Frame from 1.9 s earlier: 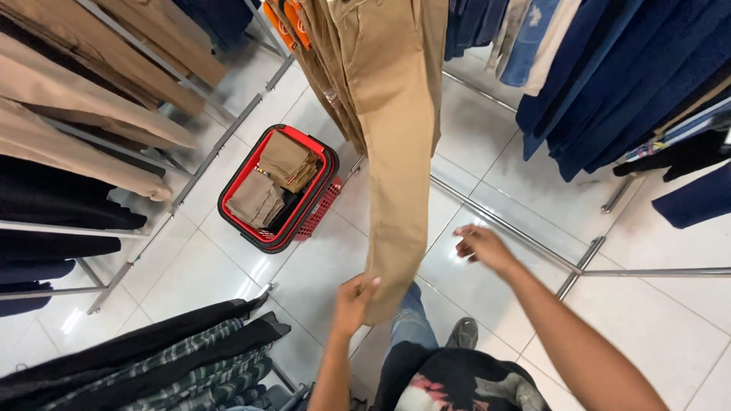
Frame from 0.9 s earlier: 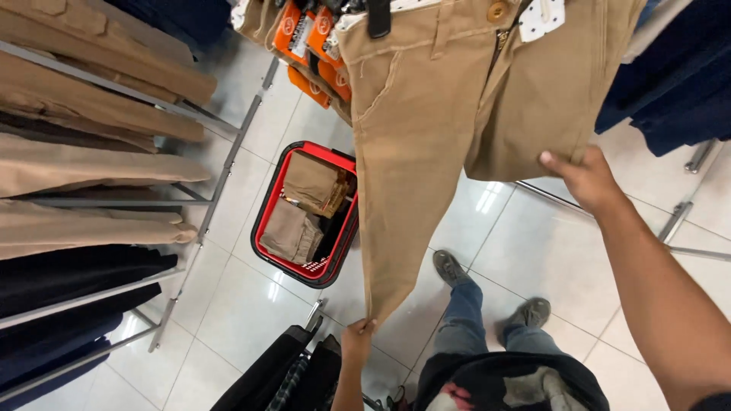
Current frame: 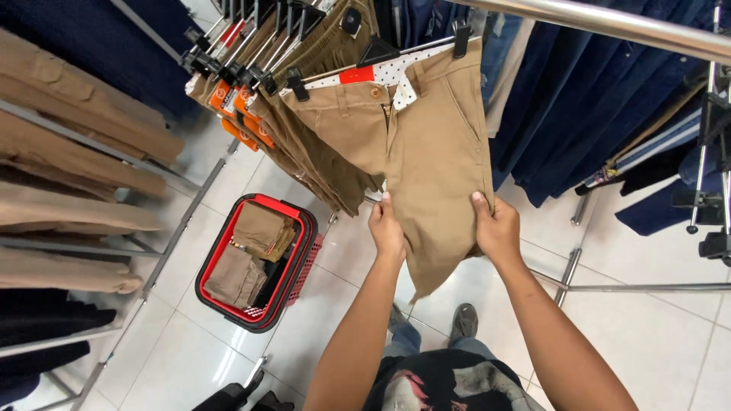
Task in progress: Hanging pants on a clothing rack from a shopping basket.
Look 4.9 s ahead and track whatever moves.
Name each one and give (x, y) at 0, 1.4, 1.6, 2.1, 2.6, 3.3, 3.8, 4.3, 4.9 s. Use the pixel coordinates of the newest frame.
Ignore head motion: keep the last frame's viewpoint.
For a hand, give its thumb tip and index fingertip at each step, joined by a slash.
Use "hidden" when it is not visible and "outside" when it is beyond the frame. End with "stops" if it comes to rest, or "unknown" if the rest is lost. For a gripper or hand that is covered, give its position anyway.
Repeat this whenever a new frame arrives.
khaki pants on a clip hanger: (411, 148) (426, 146) (431, 141) (436, 149) (437, 144) (451, 145) (456, 142) (449, 143) (456, 139)
left hand: (386, 196)/(394, 204) (422, 236)/(426, 233) (424, 227)/(435, 234) (419, 227)/(434, 237) (417, 219)/(426, 223) (451, 239)/(462, 241) (453, 237)/(465, 253) (447, 226)/(454, 238) (473, 242)/(486, 253)
right hand: (480, 193)/(476, 214) (488, 234)/(481, 241) (505, 218)/(497, 234) (512, 207)/(509, 229) (494, 236)/(482, 244) (523, 220)/(520, 244) (527, 217)/(521, 242) (514, 265)/(504, 259) (539, 229)/(534, 244)

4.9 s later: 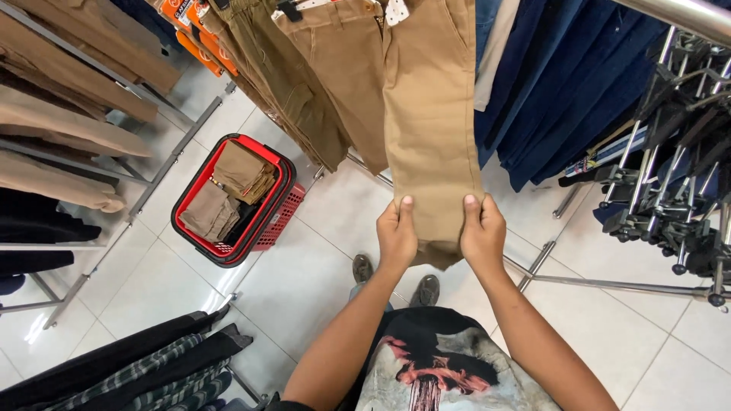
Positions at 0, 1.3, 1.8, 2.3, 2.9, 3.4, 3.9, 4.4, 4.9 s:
left hand: (405, 199)/(417, 212) (418, 190)/(420, 200) (407, 180)/(411, 203) (411, 177)/(415, 200) (406, 204)/(413, 213) (409, 192)/(414, 218) (411, 192)/(418, 217) (412, 213)/(423, 222) (408, 196)/(417, 211)
right hand: (473, 197)/(467, 211) (448, 215)/(452, 206) (485, 183)/(467, 206) (472, 180)/(462, 208) (439, 217)/(444, 208) (480, 182)/(470, 209) (484, 184)/(475, 206) (462, 203)/(453, 214) (469, 196)/(458, 216)

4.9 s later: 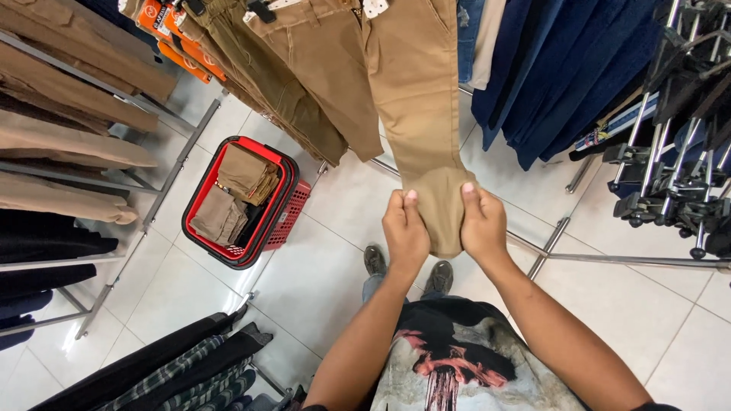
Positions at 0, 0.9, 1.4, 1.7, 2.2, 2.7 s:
khaki pants on a clip hanger: (394, 82) (390, 84) (365, 64) (365, 64) (373, 60) (331, 73)
left hand: (407, 194)/(417, 207) (416, 210)/(419, 224) (370, 239)/(366, 234) (312, 131)/(286, 111) (296, 36)/(293, 35) (229, 6)/(228, 9)
right hand: (471, 187)/(461, 208) (470, 193)/(467, 213) (444, 243)/(452, 228) (378, 179)/(381, 159) outside outside

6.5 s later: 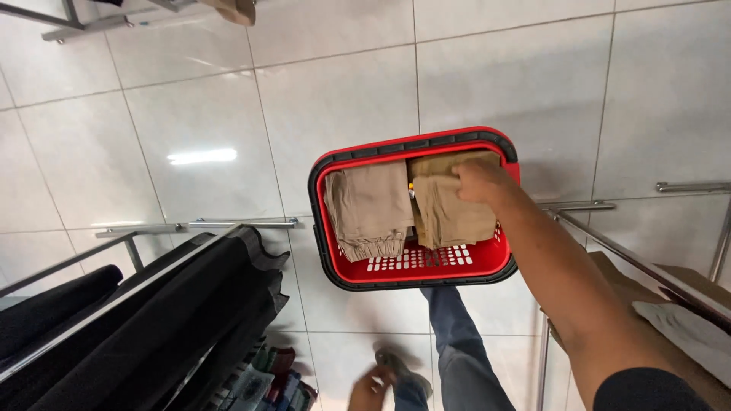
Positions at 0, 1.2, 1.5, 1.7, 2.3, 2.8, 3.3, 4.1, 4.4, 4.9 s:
khaki pants with black tags: (455, 208) outside outside outside outside outside outside outside outside outside
left hand: (384, 368)/(381, 365) outside outside outside outside outside outside outside outside outside
right hand: (459, 193)/(454, 175) outside outside outside outside outside outside outside outside outside

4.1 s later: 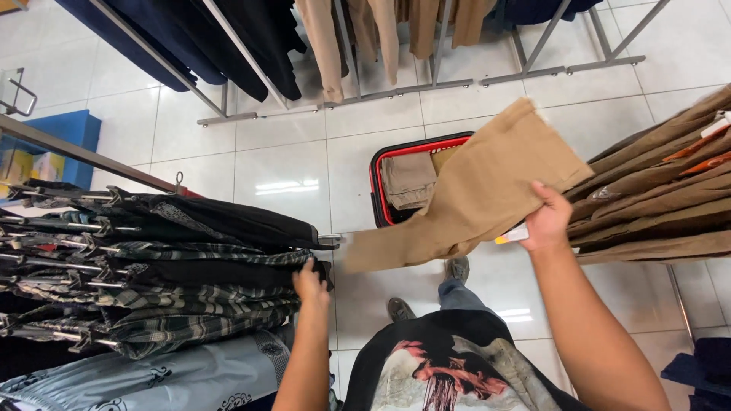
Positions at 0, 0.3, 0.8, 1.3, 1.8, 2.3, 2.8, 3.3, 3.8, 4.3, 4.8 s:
khaki pants with black tags: (485, 188) (469, 199) (458, 219) (453, 229) (479, 205) (452, 213) (445, 215) (447, 215) (452, 248) (460, 199) (439, 149)
left hand: (312, 254)/(298, 266) (379, 229)/(359, 205) (442, 226)/(440, 205) (472, 282)/(480, 236) (433, 236)/(426, 207) (480, 281)/(433, 198) (421, 219)/(429, 220) (375, 220)/(383, 227) (401, 270)/(404, 266) (409, 213)/(406, 217) (394, 133)/(392, 138)
right hand: (537, 180)/(524, 161) (489, 199)/(476, 186) (482, 220)/(491, 181) (473, 231)/(466, 216) (527, 198)/(497, 173) (439, 252)/(434, 221) (511, 207)/(468, 220) (527, 188)/(518, 200) (528, 237)/(518, 242) (501, 183)/(501, 184) (462, 117)/(470, 121)

